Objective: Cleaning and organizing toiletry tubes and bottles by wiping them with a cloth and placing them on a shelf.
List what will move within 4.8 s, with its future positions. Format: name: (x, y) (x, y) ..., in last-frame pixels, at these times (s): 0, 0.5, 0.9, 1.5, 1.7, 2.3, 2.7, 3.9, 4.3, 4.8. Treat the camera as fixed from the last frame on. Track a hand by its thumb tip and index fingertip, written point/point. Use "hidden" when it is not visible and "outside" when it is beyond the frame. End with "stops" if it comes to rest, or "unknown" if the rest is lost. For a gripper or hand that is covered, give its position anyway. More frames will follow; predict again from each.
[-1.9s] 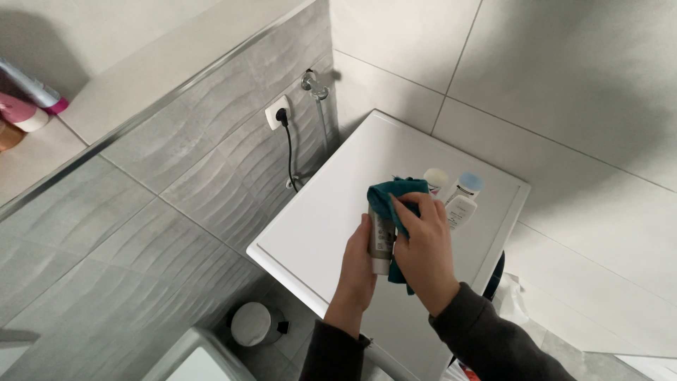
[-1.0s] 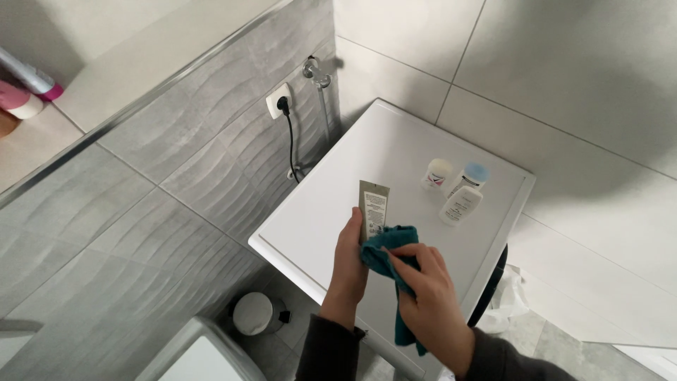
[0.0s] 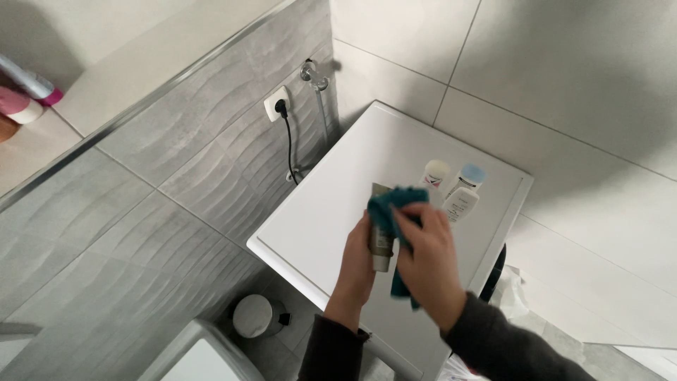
olive-grey cream tube: (381, 230) (383, 230) (376, 223) (347, 222) (331, 217) (228, 183) (119, 113) (66, 62) (68, 65) (29, 61)
teal cloth: (402, 214) (404, 206) (402, 218) (391, 265) (397, 267) (390, 271) stops
left hand: (370, 209)/(389, 211) (368, 211)/(387, 221) (360, 210)/(380, 217) (327, 218)/(352, 205) (320, 217)/(346, 209) (255, 193)/(236, 173) (104, 156)/(70, 145) (140, 178)/(69, 136) (143, 179)/(72, 136) (140, 183)/(77, 142)
right hand: (405, 237)/(392, 212) (408, 225)/(396, 202) (409, 242)/(397, 215) (402, 284)/(388, 268) (401, 281)/(392, 257) (263, 219)/(253, 201) (141, 149)/(152, 127) (98, 102)/(97, 91) (100, 105)/(99, 92) (112, 130)/(109, 113)

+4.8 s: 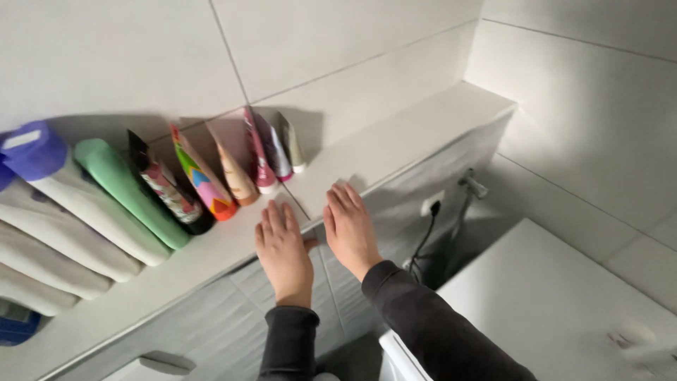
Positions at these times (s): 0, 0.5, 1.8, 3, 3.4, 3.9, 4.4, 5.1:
teal cloth: outside outside outside (555, 380) outside (564, 347) (585, 332) (561, 376)
flat white bottle: (661, 380) (661, 380) (564, 380) (532, 358) (531, 352) (540, 371) (550, 377) (542, 365)
left hand: (315, 248)/(285, 206) (441, 295)/(429, 265) (570, 365)/outside (531, 340)/(560, 342) (531, 337)/(554, 340) (540, 340)/(566, 352) (557, 348)/(582, 372) (548, 345)/(571, 346)
right hand: (326, 208)/(326, 193) (476, 311)/(485, 280) (614, 357)/(586, 335) outside outside outside/(577, 351) (617, 372)/(600, 336) outside

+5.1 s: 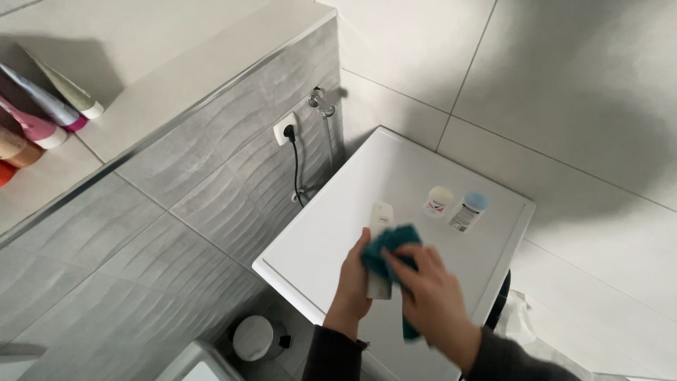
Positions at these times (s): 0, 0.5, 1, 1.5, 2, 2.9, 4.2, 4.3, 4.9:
teal cloth: (395, 255) (399, 225) (405, 211) (409, 227) (405, 252) (397, 243) (388, 260) (388, 284) (393, 272)
flat white bottle: (380, 251) (383, 258) (384, 256) (381, 256) (376, 252) (379, 254) (372, 247) stops
left hand: (366, 229)/(391, 226) (369, 228)/(391, 239) (371, 228)/(396, 238) (368, 233)/(393, 244) (365, 231)/(389, 235) (365, 230)/(389, 230) (357, 228)/(386, 228) (350, 226)/(380, 236) (357, 228)/(386, 233)
right hand: (405, 284)/(384, 252) (406, 251)/(388, 222) (412, 232)/(397, 206) (416, 250)/(401, 223) (420, 279)/(396, 252) (408, 272)/(386, 244) (397, 289)/(379, 254) (398, 309)/(377, 279) (405, 301)/(382, 269)

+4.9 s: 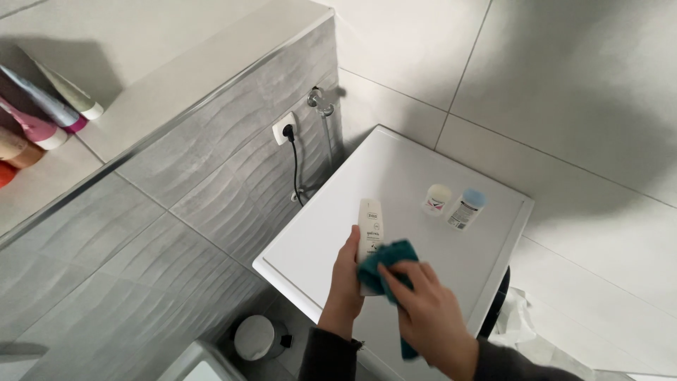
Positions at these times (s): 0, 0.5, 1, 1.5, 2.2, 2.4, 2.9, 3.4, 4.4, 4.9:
teal cloth: (391, 270) (400, 232) (406, 211) (412, 281) (404, 228) (399, 234) (403, 212) (400, 246) (395, 280) (396, 244)
flat white bottle: (370, 244) (380, 254) (384, 254) (357, 254) (383, 260) (382, 259) (382, 255) (378, 254) (374, 252) (381, 258)
left hand: (356, 227)/(384, 231) (364, 228)/(387, 228) (370, 228)/(395, 232) (367, 226)/(357, 229) (369, 228)/(396, 239) (363, 230)/(389, 225) (366, 223)/(393, 232) (363, 227)/(391, 230) (357, 228)/(385, 239) (367, 229)/(395, 233)
right hand: (403, 299)/(380, 267) (409, 259)/(391, 225) (411, 229)/(397, 203) (418, 287)/(414, 269) (406, 250)/(396, 221) (406, 261)/(388, 228) (410, 231)/(392, 205) (410, 270)/(393, 240) (408, 307)/(382, 279) (407, 275)/(386, 247)

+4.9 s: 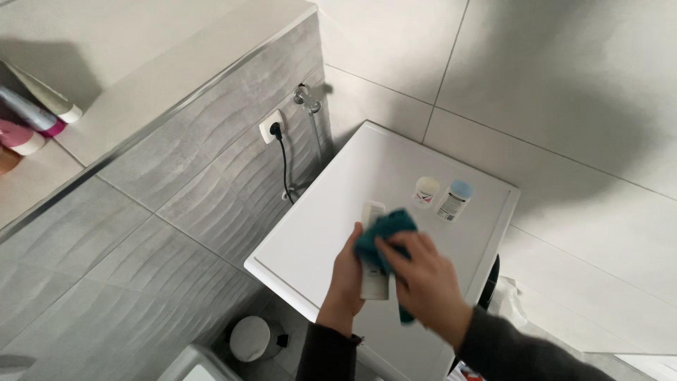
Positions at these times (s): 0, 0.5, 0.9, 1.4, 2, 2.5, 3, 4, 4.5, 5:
teal cloth: (388, 238) (397, 213) (400, 241) (391, 279) (392, 280) (388, 264) (399, 215) (389, 272) (394, 258) (405, 213)
flat white bottle: (373, 253) (382, 257) (371, 250) (366, 245) (368, 243) (367, 248) (379, 255) (368, 241) (371, 245) (388, 256)
left hand: (359, 224)/(387, 228) (368, 223)/(392, 241) (358, 224)/(386, 232) (350, 223)/(379, 236) (349, 221)/(378, 229) (351, 223)/(378, 226) (362, 223)/(392, 234) (350, 220)/(376, 226) (355, 220)/(379, 218) (374, 223)/(398, 232)
right hand: (399, 269)/(378, 242) (406, 237)/(388, 212) (409, 268)/(390, 241) (407, 304)/(381, 280) (407, 308)/(382, 280) (399, 294)/(375, 260) (406, 239)/(388, 212) (402, 296)/(380, 272) (401, 284)/(384, 254) (409, 229)/(401, 205)

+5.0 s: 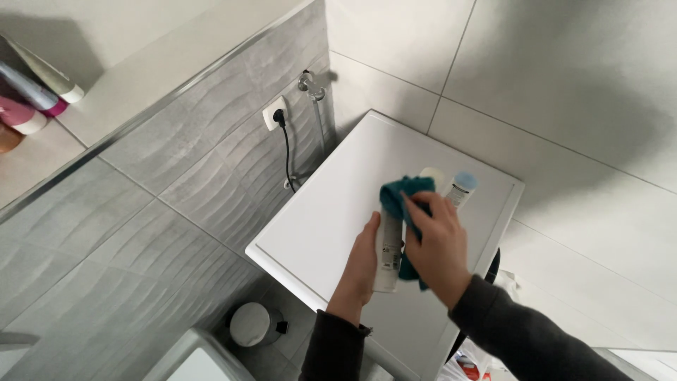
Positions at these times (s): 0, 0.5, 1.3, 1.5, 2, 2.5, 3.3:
teal cloth: (408, 203) (408, 213) (391, 212) (374, 259) (391, 271) hidden hidden
flat white bottle: (389, 247) (384, 244) (374, 246) (353, 236) (315, 232) (247, 200) (126, 70)
left hand: (377, 212)/(401, 222) (372, 209)/(398, 225) (360, 212)/(384, 209) (337, 212)/(360, 218) (298, 215)/(325, 217) (252, 205)/(236, 175) (162, 167)/(119, 123)
right hand: (411, 220)/(404, 195) (414, 234)/(399, 210) (395, 235)/(384, 204) (382, 285)/(363, 258) (386, 284)/(387, 264) (249, 238)/(239, 213) (120, 107)/(124, 72)

